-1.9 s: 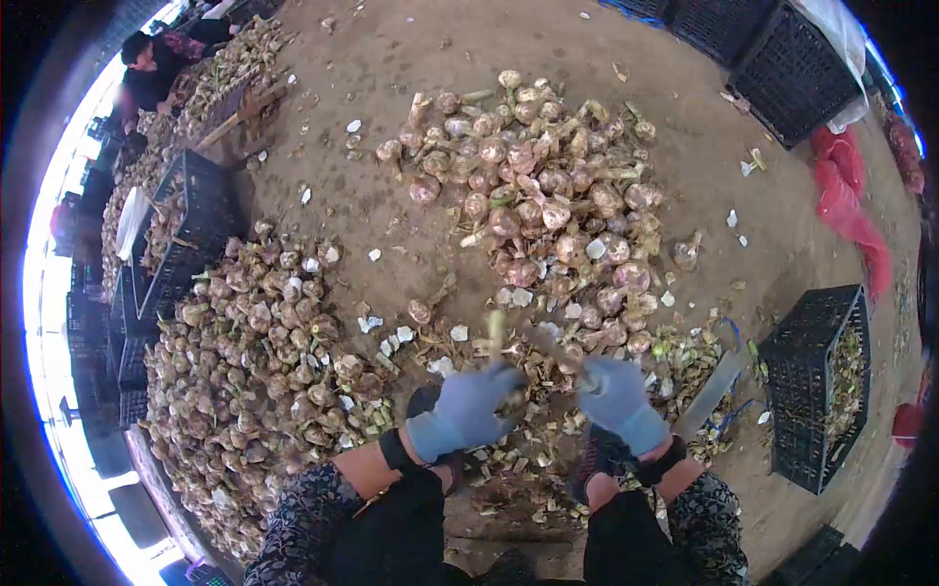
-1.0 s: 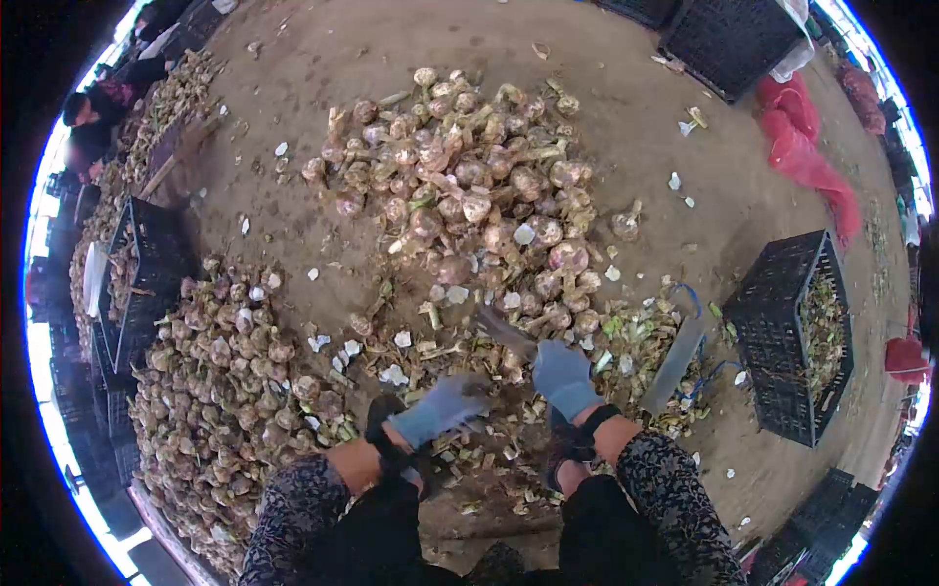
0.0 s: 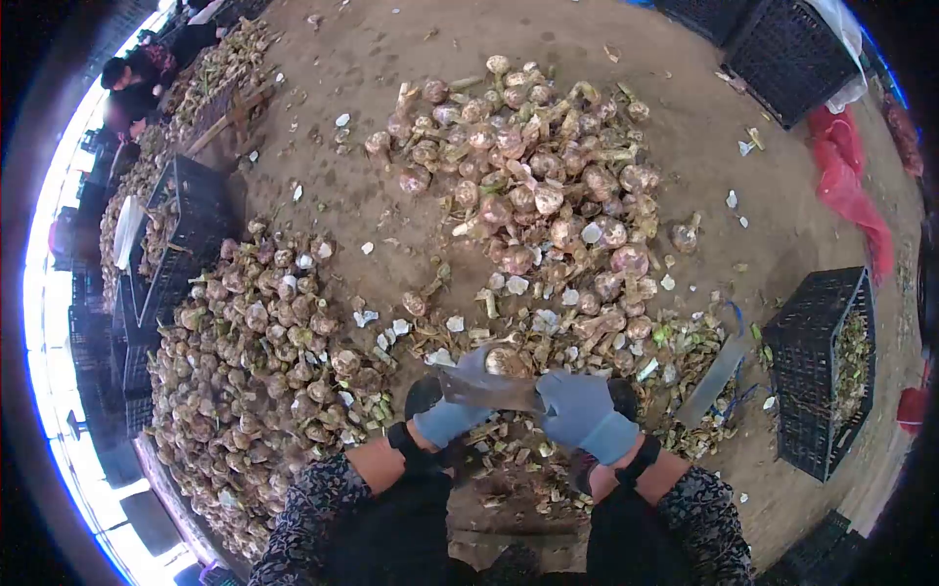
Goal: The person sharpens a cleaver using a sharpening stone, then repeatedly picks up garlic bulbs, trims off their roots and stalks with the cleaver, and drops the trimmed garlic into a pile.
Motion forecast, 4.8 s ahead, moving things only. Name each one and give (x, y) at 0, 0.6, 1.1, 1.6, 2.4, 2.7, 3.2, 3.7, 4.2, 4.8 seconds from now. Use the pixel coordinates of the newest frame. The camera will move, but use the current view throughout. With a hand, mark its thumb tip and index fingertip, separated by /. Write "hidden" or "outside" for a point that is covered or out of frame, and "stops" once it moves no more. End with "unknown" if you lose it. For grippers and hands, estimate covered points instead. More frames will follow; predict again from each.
steel cleaver: (491, 390) (601, 339) (542, 361) (616, 338) (550, 357) (590, 339) (528, 370) (489, 388) (488, 405) (625, 336)
garlic bulb: (505, 366) (491, 371) (464, 387) hidden hidden hidden hidden hidden hidden hidden
garlic bulb: hidden hidden hidden hidden (504, 372) (468, 360) (481, 365) (479, 381) (493, 384) hidden
left hand: (507, 377)/(502, 350) (518, 407)/(507, 364) (471, 408)/(485, 393) (487, 194)/(464, 176) (519, 380)/(528, 364) (482, 377)/(492, 339) (491, 379)/(492, 364) (506, 393)/(505, 359) (496, 385)/(515, 386) (350, 315)/(345, 305)
right hand: (544, 412)/(546, 393) (609, 375)/(617, 367) (590, 391)/(590, 379) (613, 367)/(623, 356) (563, 397)/(567, 376) (589, 397)/(599, 380) (537, 405)/(545, 381) (530, 416)/(538, 396) (530, 421)/(537, 402) (623, 370)/(635, 362)

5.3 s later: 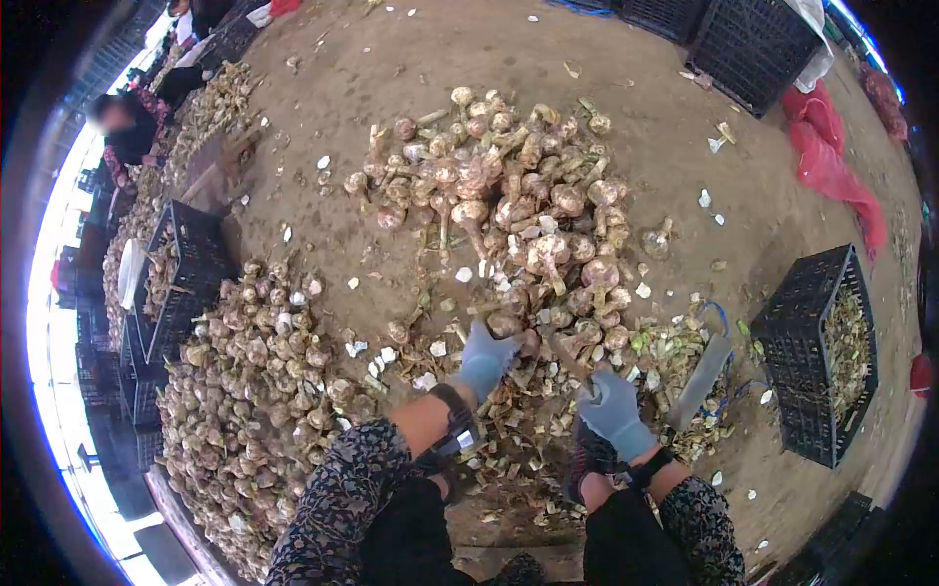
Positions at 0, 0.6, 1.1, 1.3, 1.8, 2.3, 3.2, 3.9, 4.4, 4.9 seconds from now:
steel cleaver: (569, 359) (465, 421) (483, 415) (524, 373) (482, 393) (596, 348) (524, 382) (474, 394) (448, 421) (496, 417)
garlic bulb: (521, 341) (478, 392) (473, 388) (453, 401) (466, 418) hidden hidden hidden hidden hidden
garlic bulb: hidden (480, 351) (480, 351) (480, 351) (480, 351) (480, 351) (464, 394) (450, 374) (468, 390) (475, 396)
left hand: (518, 341)/(485, 319) (483, 405)/(476, 366) (475, 406)/(474, 382) (465, 419)/(458, 387) (490, 446)/(499, 425) (361, 368)/(356, 339) (479, 405)/(486, 386) (470, 397)/(457, 353) (488, 407)/(469, 375) (460, 386)/(478, 380)
right hand: (580, 398)/(591, 388) (518, 433)/(518, 415) (515, 417)/(514, 397) (559, 397)/(561, 384) (522, 414)/(521, 396) (589, 382)/(597, 363) (536, 413)/(540, 397) (517, 414)/(520, 396) (506, 427)/(500, 409) (535, 419)/(530, 400)

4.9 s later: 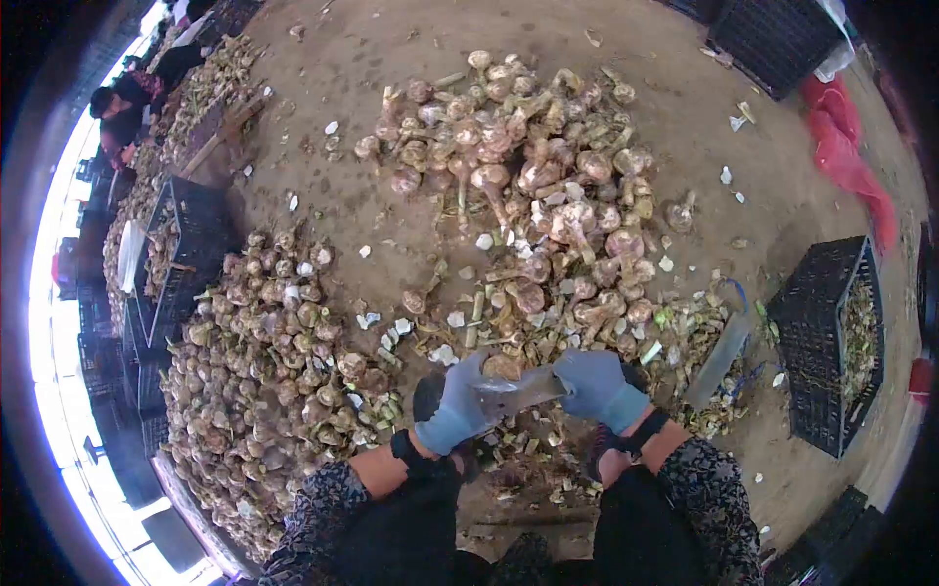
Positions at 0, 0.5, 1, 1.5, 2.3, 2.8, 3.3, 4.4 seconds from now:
steel cleaver: (521, 393) (604, 311) (504, 472) (509, 326) (637, 341) (558, 358) (510, 403) (565, 360)
garlic bulb: (502, 371) (358, 352) hidden hidden hidden hidden hidden hidden
garlic bulb: (536, 267) (536, 267) (536, 267) (536, 265) (538, 262) (529, 335) (537, 366) (500, 407)
left hand: (486, 360)/(503, 353) (380, 367)/(356, 340) (470, 316)/(454, 289) (551, 318)/(547, 279) (551, 283)/(522, 253) (543, 344)/(530, 306) (554, 388)/(531, 349) (511, 430)/(522, 420)
right hand: (562, 394)/(557, 374) (644, 356)/(650, 343) (605, 429)/(634, 394) (598, 343)/(609, 327) (632, 366)/(648, 360) (592, 387)/(603, 373) (566, 412)/(567, 392) (609, 394)/(611, 377)

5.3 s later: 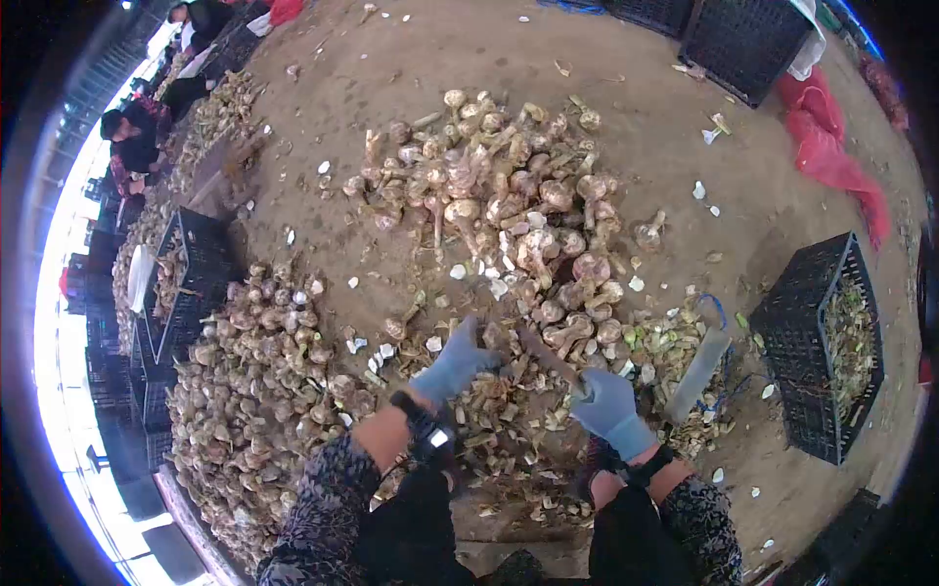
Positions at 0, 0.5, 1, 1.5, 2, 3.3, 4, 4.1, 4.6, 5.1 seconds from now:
steel cleaver: (550, 359) (486, 401) (602, 336) (634, 283) (584, 338) (499, 405) (515, 359) (519, 368) (606, 340) (599, 350)
garlic bulb: (493, 340) (501, 377) (432, 353) hidden hidden hidden hidden hidden hidden hidden
garlic bulb: hidden hidden hidden hidden (467, 317) (500, 382) (449, 340) (465, 350) hidden hidden
left hand: (501, 355)/(494, 325) (502, 392)/(505, 360) (441, 378)/(430, 348) (511, 253)/(494, 236) (465, 336)/(463, 308) (510, 403)/(499, 370) (469, 356)/(467, 330) (473, 363)/(478, 342) (289, 307)/(301, 300) (532, 292)/(527, 282)
right hand: (572, 399)/(581, 383) (535, 423)/(536, 400) (616, 373)/(623, 353) (643, 333)/(653, 317) (617, 371)/(617, 357) (538, 413)/(540, 397) (539, 398)/(550, 387) (526, 397)/(536, 386) (592, 374)/(602, 362) (593, 377)/(604, 358)

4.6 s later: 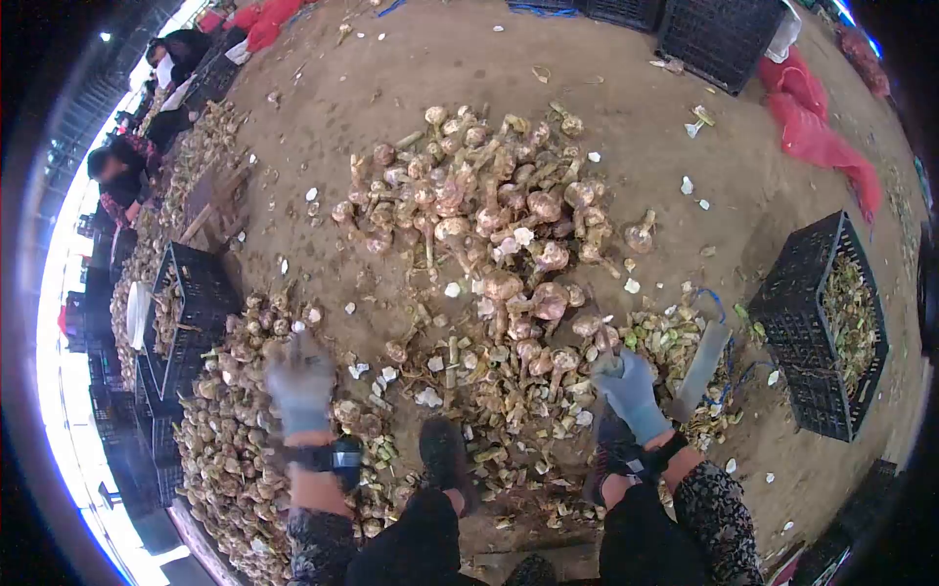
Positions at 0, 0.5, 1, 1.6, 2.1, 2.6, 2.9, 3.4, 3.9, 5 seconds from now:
steel cleaver: (606, 346) (600, 357) (493, 400) (528, 414) (571, 363) (534, 434) (612, 327) (545, 397) (636, 342) (512, 390)
garlic bulb: (502, 287) (516, 296) (512, 363) (512, 390) (514, 417) (514, 426) (511, 432) (497, 425) hidden hidden
garlic bulb: (549, 300) (549, 300) (549, 300) (549, 300) (549, 300) (549, 300) (549, 300) (549, 300) (549, 300) (532, 351)
left hand: (288, 340)/(300, 332) (528, 305)/(522, 296) (509, 385)/(511, 351) (507, 403)/(520, 377) (517, 464)/(538, 404) (509, 469)/(537, 429) (520, 478)/(538, 420) (508, 451)/(536, 438) (477, 357)/(469, 347) (528, 336)/(545, 342)
right hand: (595, 381)/(603, 368) (595, 384)/(606, 364) (558, 411)/(554, 393) (563, 414)/(566, 401) (606, 391)/(617, 384) (590, 416)/(591, 403) (641, 375)/(646, 366) (597, 415)/(601, 404) (631, 373)/(639, 361) (570, 406)/(570, 389)

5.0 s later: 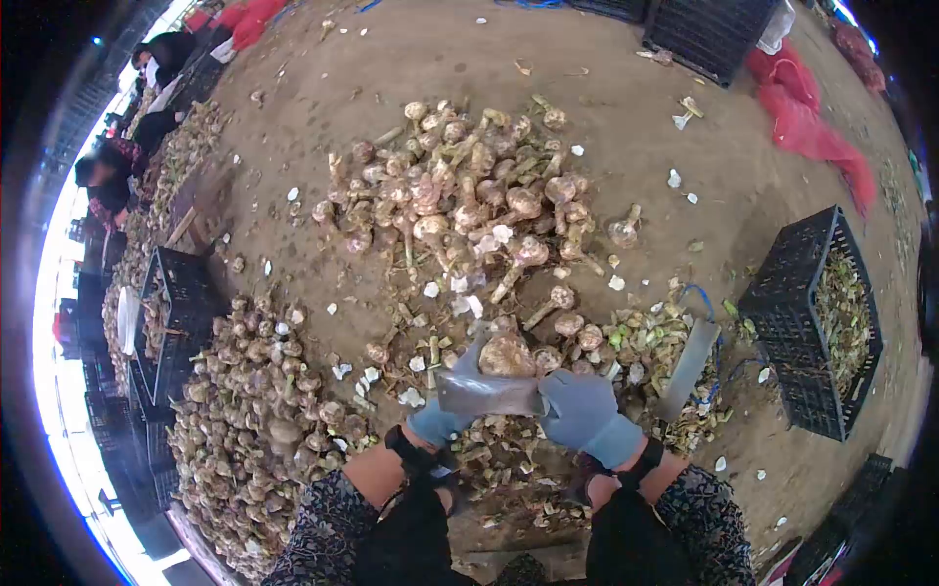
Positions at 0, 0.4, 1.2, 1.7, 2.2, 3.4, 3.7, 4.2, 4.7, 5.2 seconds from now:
steel cleaver: (489, 394) (494, 409) (504, 395) (549, 376) (589, 357) (542, 359) (527, 362) (604, 388) (596, 361) (601, 352)
garlic bulb: (506, 356) (497, 376) (489, 416) hidden hidden hidden hidden hidden hidden hidden
garlic bulb: (503, 325) (503, 325) (503, 325) hidden hidden (479, 413) (477, 412) hidden hidden hidden
left hand: (500, 342)/(521, 345) (480, 387)/(489, 358) (499, 442)/(520, 418) (328, 375)/(322, 367) (502, 357)/(483, 334) (493, 421)/(488, 384) (492, 425)/(489, 394) (346, 398)/(342, 376) (521, 387)/(509, 349) (490, 347)/(513, 349)
right hand: (548, 410)/(548, 393) (534, 422)/(536, 396) (551, 412)/(557, 400) (620, 378)/(622, 360) (590, 384)/(598, 375) (577, 397)/(583, 389) (565, 396)/(574, 385) (606, 408)/(614, 403) (592, 403)/(598, 384) (591, 408)/(598, 396)

